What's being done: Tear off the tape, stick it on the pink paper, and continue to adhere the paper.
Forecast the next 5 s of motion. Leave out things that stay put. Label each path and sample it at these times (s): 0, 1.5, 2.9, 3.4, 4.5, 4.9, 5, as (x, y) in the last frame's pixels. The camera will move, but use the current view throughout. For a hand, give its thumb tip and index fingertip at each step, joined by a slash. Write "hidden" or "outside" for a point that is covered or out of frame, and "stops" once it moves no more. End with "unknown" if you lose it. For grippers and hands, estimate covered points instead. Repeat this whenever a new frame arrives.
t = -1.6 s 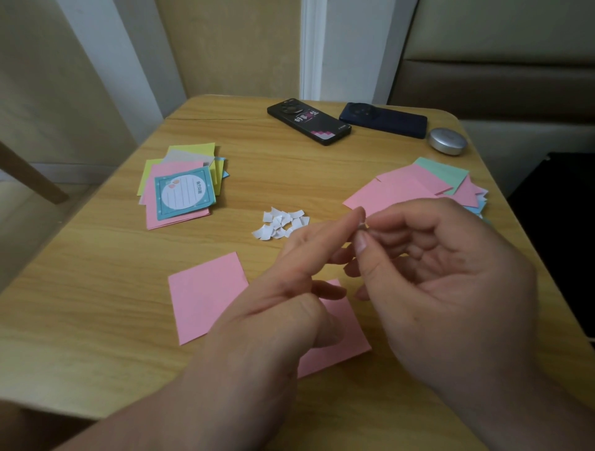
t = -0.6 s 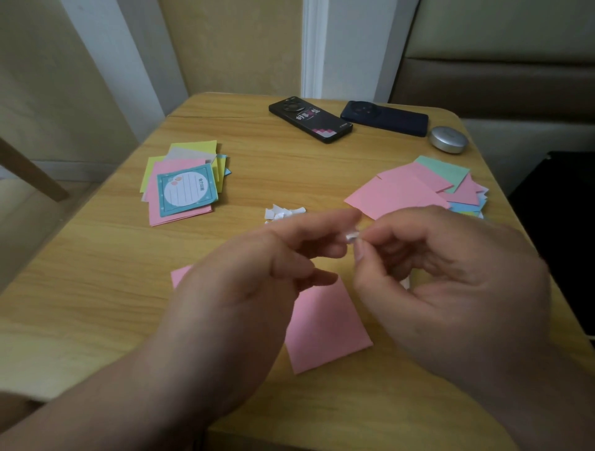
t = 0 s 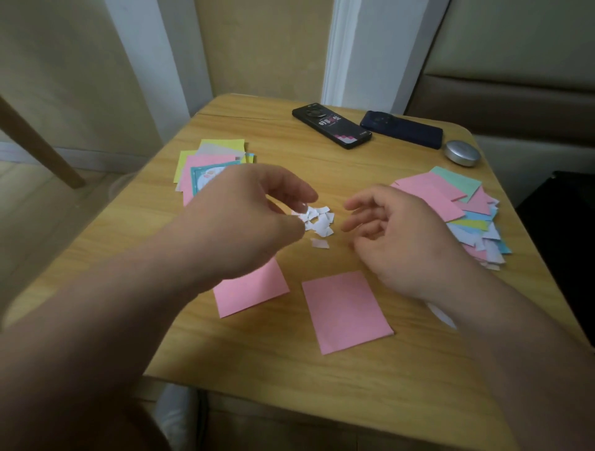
pink square paper: (347, 311) (415, 244) (442, 240) (406, 252) (361, 302) (374, 306) (380, 313)
white double-sided tape roll: (448, 312) (448, 312) (448, 312) (448, 312) (448, 312) (438, 291) (446, 279)
left hand: (298, 223)/(316, 206) (371, 252)/(372, 190) (352, 241)/(397, 117) (340, 212)/(343, 234) (343, 290)/(323, 287) (354, 272)/(331, 283) (365, 248)/(358, 265)
right hand: (357, 235)/(339, 216) (390, 228)/(396, 215) (400, 247)/(397, 245) (372, 274)/(371, 281) (455, 243)/(460, 225) (428, 293)/(413, 282) (436, 283)/(425, 272)

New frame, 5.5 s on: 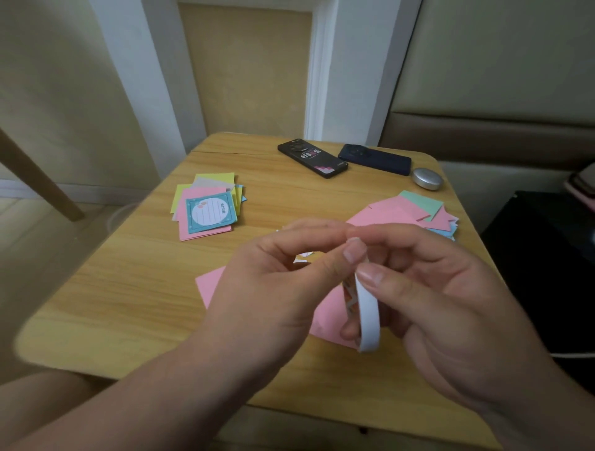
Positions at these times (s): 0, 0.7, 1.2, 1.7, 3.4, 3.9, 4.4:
white double-sided tape roll: (363, 307) (344, 317) (387, 297) (418, 283) hidden hidden hidden
small white tape piece: hidden hidden hidden (308, 231) hidden (366, 240) (364, 247)
left hand: (355, 256)/(360, 245) (350, 244)/(360, 232) (341, 239)/(351, 235) (320, 250)/(322, 238) unknown
right hand: (352, 282)/(343, 245) (342, 265)/(313, 262) (337, 262)/(334, 295) (407, 277)/(409, 205) unknown

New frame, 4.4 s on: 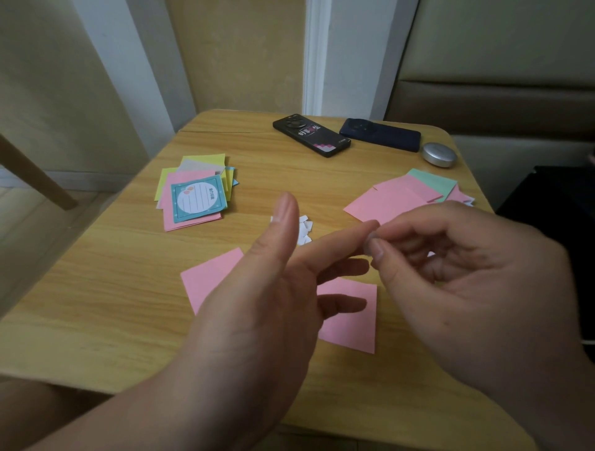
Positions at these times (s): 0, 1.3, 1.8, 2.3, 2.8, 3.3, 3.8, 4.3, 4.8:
pink square paper: (347, 318) (347, 318) (347, 318) (347, 318) (347, 318) (341, 328) (357, 351) (368, 363) (364, 372)
small white tape piece: (369, 240) (366, 266) (349, 274) (354, 245) (318, 256) stops
left hand: (288, 215)/(383, 235) (354, 279)/(373, 266) (351, 292)/(360, 272) (265, 218)/(275, 198) (251, 208)/(264, 178) (301, 246)/(306, 231) (339, 295)/(349, 242) (340, 332)/(349, 256) (347, 300)/(343, 253)
right hand: (376, 242)/(375, 240) (381, 264)/(382, 279) (366, 274)/(355, 283) (352, 246)/(361, 254) (338, 231)/(322, 228) (334, 305)/(349, 286) (344, 315)/(344, 294) (351, 347)/(365, 306) (351, 339)/(378, 329)

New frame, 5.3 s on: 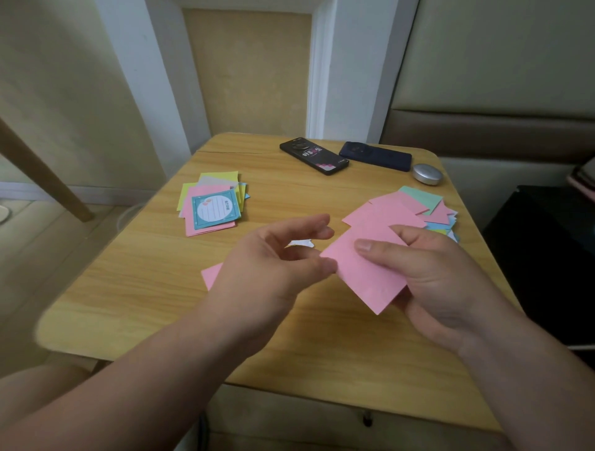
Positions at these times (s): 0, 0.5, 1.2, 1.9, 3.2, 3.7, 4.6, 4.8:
pink square paper: (372, 263) (386, 255) (387, 239) (383, 232) (341, 272) (335, 296) (342, 302) (342, 302)
white double-sided tape roll: (454, 285) (454, 285) (454, 285) (454, 285) (454, 285) (444, 305) (379, 284) (374, 258)
left hand: (334, 272)/(335, 227) (328, 269)/(357, 230) (336, 246)/(361, 240) (317, 269)/(299, 148) (325, 260)/(321, 240) (314, 286)/(316, 273) (377, 271)/(380, 242) (373, 261)/(378, 242)
right hand: (357, 247)/(351, 241) (363, 250)/(350, 242) (386, 232)/(357, 244) (351, 258)/(343, 250) (335, 276)/(339, 226) (400, 284)/(410, 258) (383, 262)/(366, 248) (380, 254)/(370, 211)

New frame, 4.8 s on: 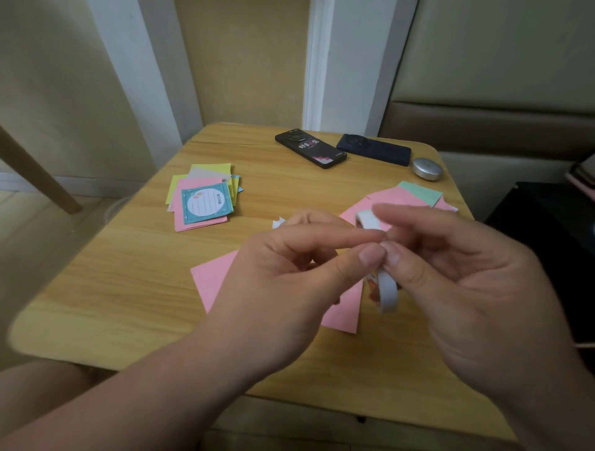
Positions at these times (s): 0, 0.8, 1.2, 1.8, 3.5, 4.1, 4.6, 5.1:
white double-sided tape roll: (378, 262) (363, 299) (360, 306) (374, 251) hidden hidden hidden hidden
small white tape piece: hidden (355, 224) hidden hidden (371, 255) (355, 237) (363, 242) (373, 246)
left hand: (376, 263)/(381, 243) (370, 245)/(372, 218) (355, 233)/(362, 222) (335, 225)/(341, 224) (327, 295)/(382, 261) (318, 295)/(357, 242) (343, 289)/(374, 232) (343, 336)/(384, 248)
right hand: (383, 255)/(373, 209) (358, 258)/(334, 254) (347, 251)/(327, 250) (344, 243)/(343, 271) (379, 268)/(375, 254) (359, 264)/(363, 252) (367, 255)/(366, 256) (379, 256)/(380, 265)

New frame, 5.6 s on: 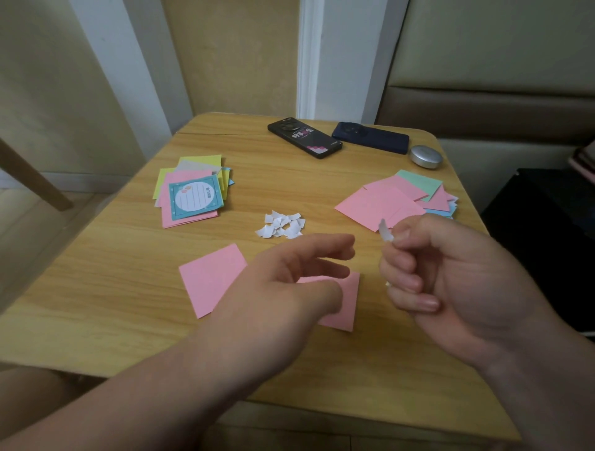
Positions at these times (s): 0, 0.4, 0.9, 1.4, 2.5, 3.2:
pink square paper: (340, 303) (340, 303) (340, 303) (340, 303) (314, 293) (304, 258)
small white tape piece: (385, 231) (369, 240) (306, 224) hidden hidden hidden
left hand: (333, 301)/(360, 245) (268, 218)/(278, 212) (279, 229)/(284, 225) (274, 227)/(278, 225) (276, 222)/(283, 196) (287, 205)/(296, 184)
right hand: (393, 244)/(416, 252) (377, 237)/(381, 246) (313, 222)/(311, 214) (334, 216)/(319, 212) (313, 268)/(321, 237) (309, 256)/(304, 219)

